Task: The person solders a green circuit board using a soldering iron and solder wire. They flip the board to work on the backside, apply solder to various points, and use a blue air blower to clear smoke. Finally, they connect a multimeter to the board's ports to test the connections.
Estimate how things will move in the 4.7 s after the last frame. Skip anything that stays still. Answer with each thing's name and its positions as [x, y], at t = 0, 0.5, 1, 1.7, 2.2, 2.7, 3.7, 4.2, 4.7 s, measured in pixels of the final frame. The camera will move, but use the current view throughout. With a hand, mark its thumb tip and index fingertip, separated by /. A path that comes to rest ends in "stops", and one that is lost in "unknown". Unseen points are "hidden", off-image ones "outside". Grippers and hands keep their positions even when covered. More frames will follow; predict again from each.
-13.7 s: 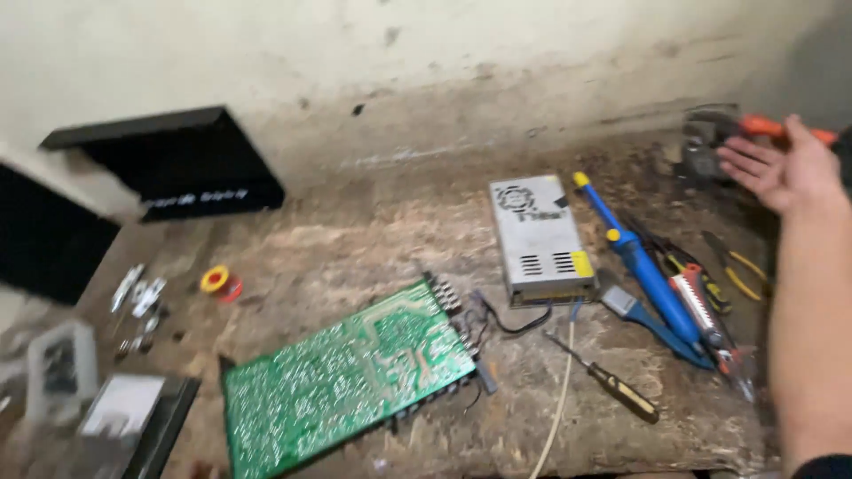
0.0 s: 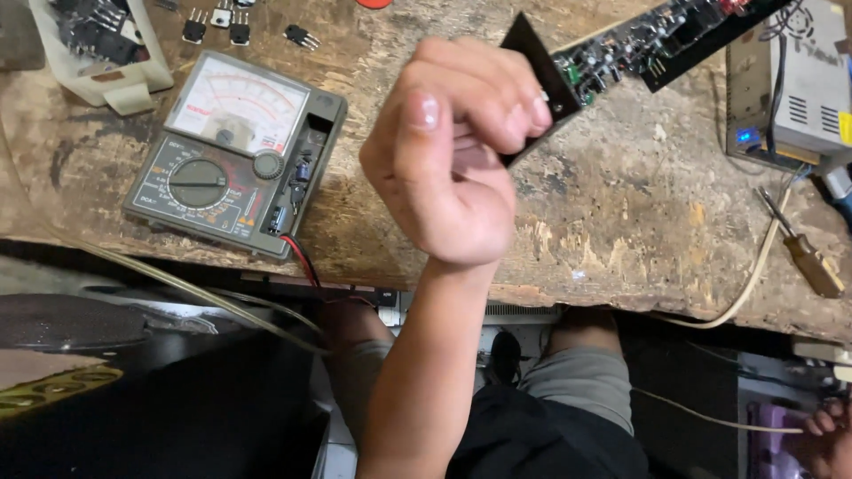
green circuit board with black end panels: [639, 47] [676, 19] [587, 49] outside outside outside outside outside outside
left hand: [436, 107]/[506, 141] [602, 164]/[485, 34] [517, 185]/[444, 111] outside outside outside outside outside outside

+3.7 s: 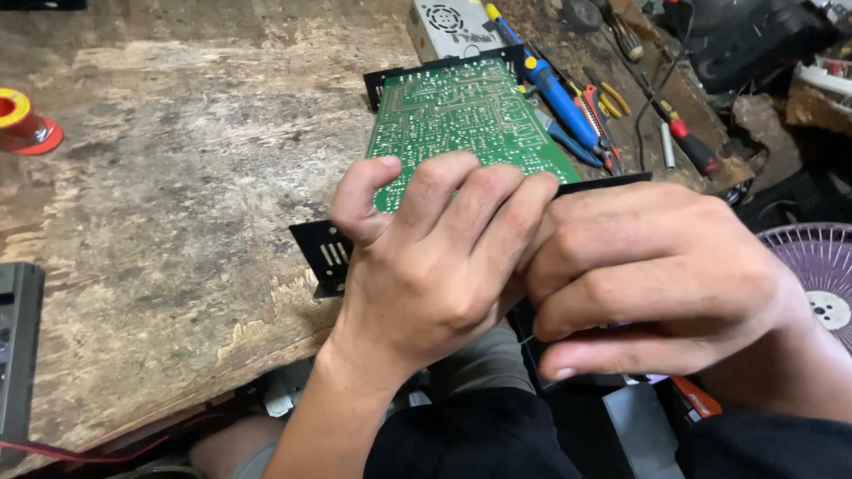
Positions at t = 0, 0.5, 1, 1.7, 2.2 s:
green circuit board with black end panels: [455, 137] [534, 136] [495, 128] stops
beige power cord with plug: [545, 339] [545, 339] [545, 339] [613, 336] [614, 339]
left hand: [526, 218]/[540, 180] [605, 255]/[572, 191] [597, 242]/[559, 185] stops
right hand: [541, 374]/[546, 337] [746, 369]/[694, 315] [669, 269]/[675, 256] [652, 275]/[652, 255] [665, 293]/[666, 280]

